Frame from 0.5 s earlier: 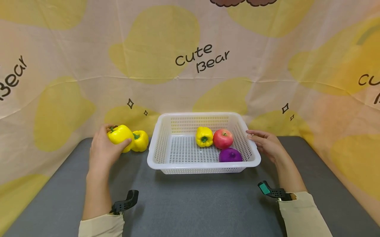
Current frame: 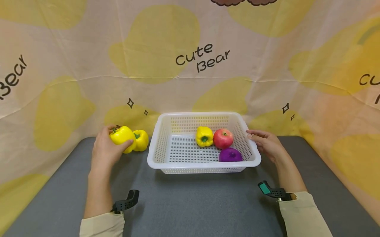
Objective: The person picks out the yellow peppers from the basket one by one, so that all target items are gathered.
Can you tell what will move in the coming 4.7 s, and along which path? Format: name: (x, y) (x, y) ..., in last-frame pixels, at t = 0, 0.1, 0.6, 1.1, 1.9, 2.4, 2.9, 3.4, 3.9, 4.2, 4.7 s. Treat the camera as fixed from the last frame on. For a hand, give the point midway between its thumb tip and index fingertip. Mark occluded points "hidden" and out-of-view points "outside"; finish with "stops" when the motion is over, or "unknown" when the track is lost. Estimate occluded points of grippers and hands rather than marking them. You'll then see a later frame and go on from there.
large yellow bell pepper: (123, 140) (124, 140) (128, 141) (130, 143) (128, 146) (131, 149) (133, 151) (134, 153) stops
left hand: (120, 134) (121, 135) (125, 136) (127, 138) (126, 140) (129, 143) (130, 144) (132, 146) (134, 147) stops

